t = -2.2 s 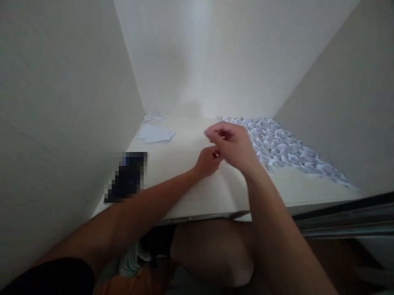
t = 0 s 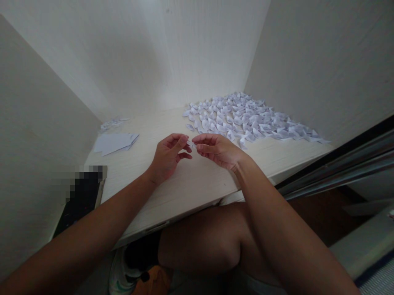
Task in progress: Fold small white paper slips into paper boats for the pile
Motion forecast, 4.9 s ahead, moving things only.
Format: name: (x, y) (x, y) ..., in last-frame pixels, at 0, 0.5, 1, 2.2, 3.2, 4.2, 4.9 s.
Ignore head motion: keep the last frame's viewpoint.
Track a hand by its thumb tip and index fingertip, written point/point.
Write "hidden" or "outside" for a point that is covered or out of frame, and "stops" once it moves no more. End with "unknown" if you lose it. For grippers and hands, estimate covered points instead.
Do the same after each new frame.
small folded white paper boat: (191, 144) (191, 143) (191, 141) (190, 140) (189, 139) (192, 136) (192, 141)
left hand: (189, 137)/(187, 140) (187, 136)/(190, 138) (189, 136)/(191, 133) (186, 136)/(187, 133) (189, 136)/(186, 126) (190, 136)/(187, 135) (192, 137)/(191, 139)
right hand: (195, 148)/(194, 141) (197, 144)/(193, 135) (195, 138)/(192, 132) (199, 130)/(197, 137) (194, 128)/(196, 136) (185, 140)/(186, 142) (183, 144)/(186, 149)

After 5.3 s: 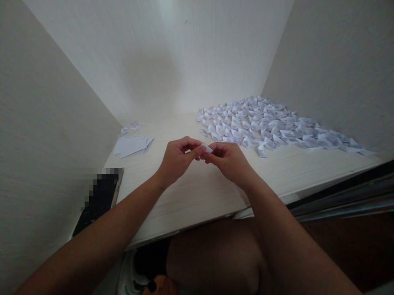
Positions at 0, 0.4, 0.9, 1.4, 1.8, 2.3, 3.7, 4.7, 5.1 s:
small folded white paper boat: (207, 148) (208, 151) (209, 154) (210, 157) (210, 156) (209, 156) (202, 148) (204, 147) (208, 152)
left hand: (209, 148)/(205, 148) (208, 155)/(206, 149) (209, 156)/(204, 145) (209, 156)/(206, 157) (211, 156)/(209, 155) (209, 155)/(205, 157) (209, 149)/(201, 143) (208, 149)/(200, 146) (208, 151)/(204, 150)
right hand: (198, 152)/(202, 159) (205, 157)/(209, 160) (205, 158)/(210, 161) (204, 162)/(207, 149) (207, 162)/(207, 145) (207, 161)/(208, 146) (206, 148)/(206, 139) (205, 149)/(204, 148) (209, 151)/(208, 151)

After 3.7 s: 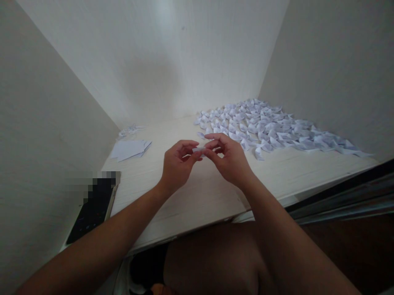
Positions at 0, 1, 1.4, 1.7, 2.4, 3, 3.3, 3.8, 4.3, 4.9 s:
right hand: (203, 151)/(203, 142) (202, 153)/(201, 151) (206, 154)/(205, 154) (207, 153)/(204, 152) (202, 155)/(207, 151) (201, 152)/(206, 144) (204, 151)/(208, 150) (201, 152)/(204, 150) stops

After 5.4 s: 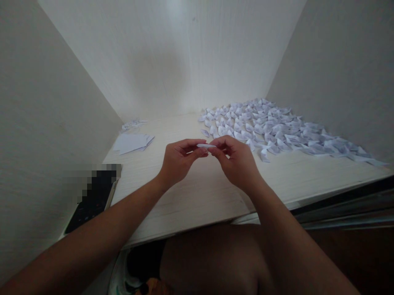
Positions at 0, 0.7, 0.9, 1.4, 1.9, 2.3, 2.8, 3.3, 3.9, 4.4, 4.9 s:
small folded white paper boat: (206, 146) (201, 149) (205, 151) (210, 150) (206, 148) (206, 147) (206, 149) (205, 154) (206, 158) (205, 155) (204, 155)
left hand: (210, 150)/(206, 142) (210, 150)/(205, 150) (208, 149)/(205, 151) (208, 152)/(208, 145) (205, 146)/(204, 144) (201, 143)/(201, 141) (203, 150)/(202, 142) (202, 156)/(200, 144) (204, 159)/(203, 151) stops
right hand: (207, 145)/(210, 149) (207, 149)/(205, 153) (206, 149)/(205, 154) (208, 151)/(216, 155) (211, 147)/(211, 145) (209, 146)/(210, 145) (209, 147)/(212, 141) (207, 153)/(210, 147) (207, 162)/(207, 154) (203, 159)/(204, 153) (203, 154)/(204, 154)

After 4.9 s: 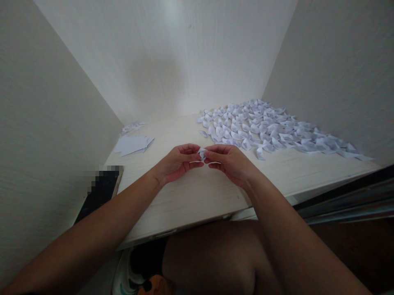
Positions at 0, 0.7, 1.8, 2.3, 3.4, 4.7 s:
left hand: (202, 157)/(200, 149) (203, 155)/(202, 150) (209, 153)/(202, 153) (210, 153)/(203, 152) (202, 150)/(201, 146) (196, 155)/(197, 158)

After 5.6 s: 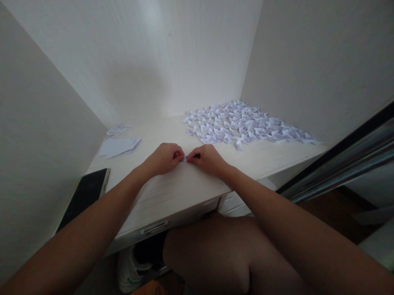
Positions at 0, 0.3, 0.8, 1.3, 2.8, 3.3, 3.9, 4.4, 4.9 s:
small folded white paper boat: (185, 158) (186, 161) (234, 149) (262, 149) hidden hidden hidden hidden hidden
white paper slip: hidden hidden hidden hidden (123, 144) (119, 140) (177, 153) (171, 147) (176, 138)
left hand: (183, 157)/(182, 159) (186, 158)/(184, 162) (186, 157)/(183, 160) (171, 217)/(169, 189) (121, 152)/(126, 137) (115, 139)/(115, 141) (175, 144)/(173, 145) (165, 140)/(169, 143) (172, 142)/(168, 139)
right hand: (190, 159)/(185, 160) (190, 161)/(187, 163) (238, 151)/(234, 153) (265, 152)/(260, 153) unknown

